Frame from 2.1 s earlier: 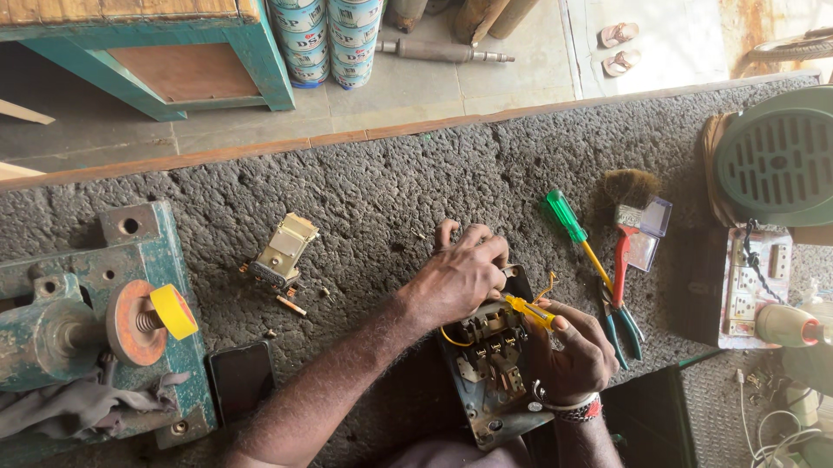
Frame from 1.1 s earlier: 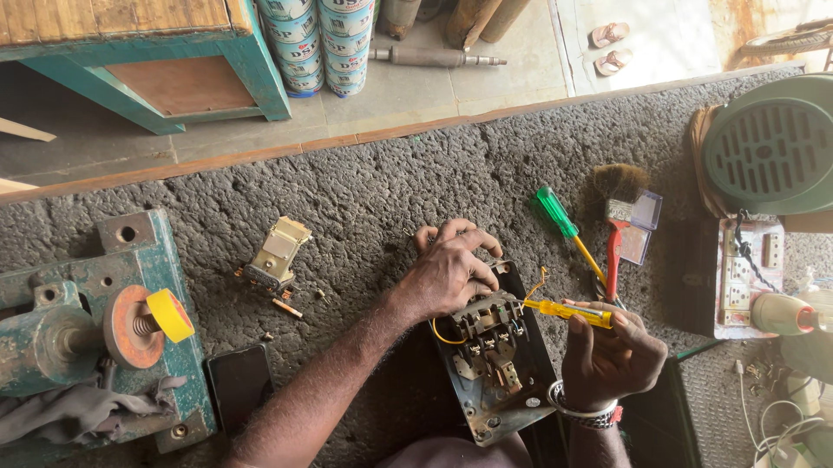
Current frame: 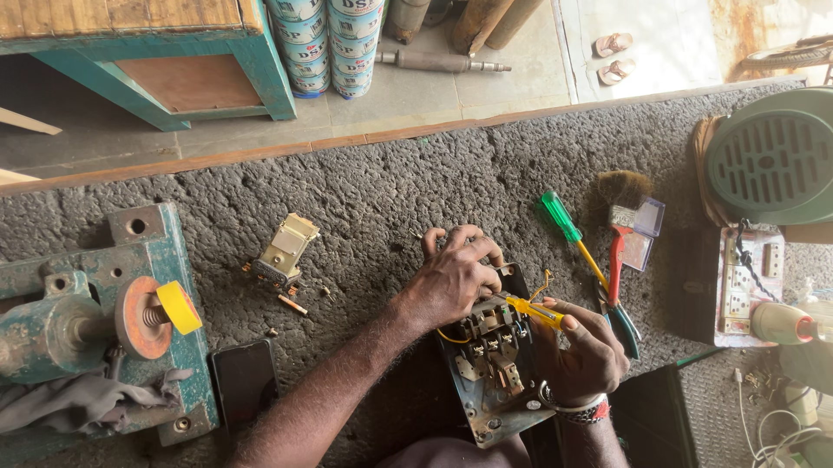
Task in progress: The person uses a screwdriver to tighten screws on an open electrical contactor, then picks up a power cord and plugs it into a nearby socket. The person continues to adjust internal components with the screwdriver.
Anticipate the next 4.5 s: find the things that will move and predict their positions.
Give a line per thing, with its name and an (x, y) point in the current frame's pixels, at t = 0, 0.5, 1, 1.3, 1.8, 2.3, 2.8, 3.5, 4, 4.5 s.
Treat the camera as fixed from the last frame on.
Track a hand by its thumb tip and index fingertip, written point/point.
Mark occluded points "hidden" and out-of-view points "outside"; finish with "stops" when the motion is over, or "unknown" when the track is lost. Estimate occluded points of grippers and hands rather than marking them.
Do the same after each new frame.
right hand: (533, 317)/(573, 315) (533, 319)/(559, 313) (537, 318)/(564, 311) (535, 317)/(561, 311) (532, 321)/(556, 314) (530, 320)/(555, 311) (523, 315)/(566, 308) (517, 310)/(562, 303) (512, 309)/(555, 299) (512, 308)/(562, 295)

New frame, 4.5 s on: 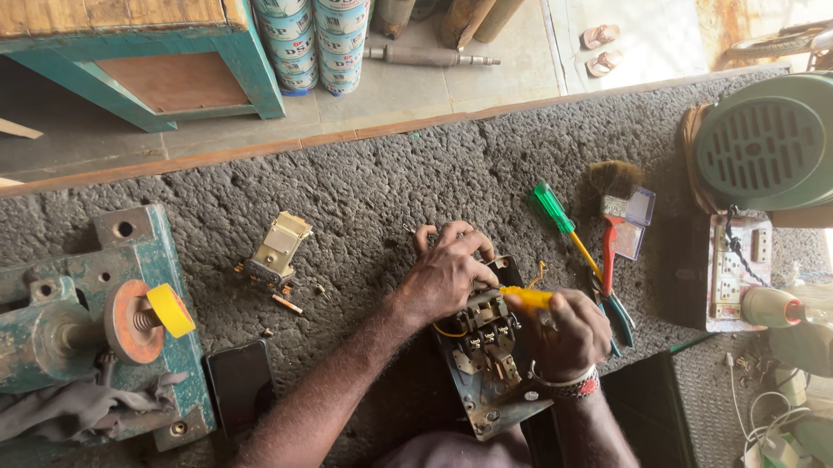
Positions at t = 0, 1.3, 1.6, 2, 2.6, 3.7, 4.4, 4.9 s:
yellow-handled tester screwdriver: (526, 296) (531, 300) (537, 303) (538, 289) (530, 296) (703, 366) (740, 346) (827, 402)
open black metal contactor box: (491, 351) (482, 354) (484, 354) (484, 355) (485, 358) (492, 335) (443, 294) hidden
left hand: (487, 291)/(491, 291) (479, 280)/(490, 281) (482, 281)/(494, 282) (481, 282)/(487, 277) (480, 281)/(497, 286) (467, 268)/(490, 265) (413, 248)/(419, 227) unknown
right hand: (507, 303)/(556, 289) (507, 310)/(555, 296) (510, 311)/(549, 300) (514, 306)/(549, 286) (521, 304)/(529, 285) (691, 357)/(701, 343) (748, 339)/(745, 338) (806, 387)/(808, 381)

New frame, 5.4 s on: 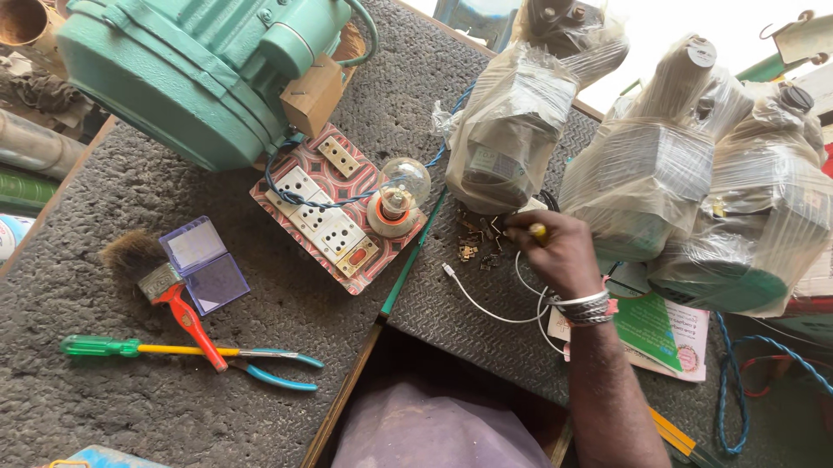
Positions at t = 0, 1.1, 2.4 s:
right hand: (512, 229)/(509, 218) (275, 345)/(285, 323) (296, 330)/(298, 310)

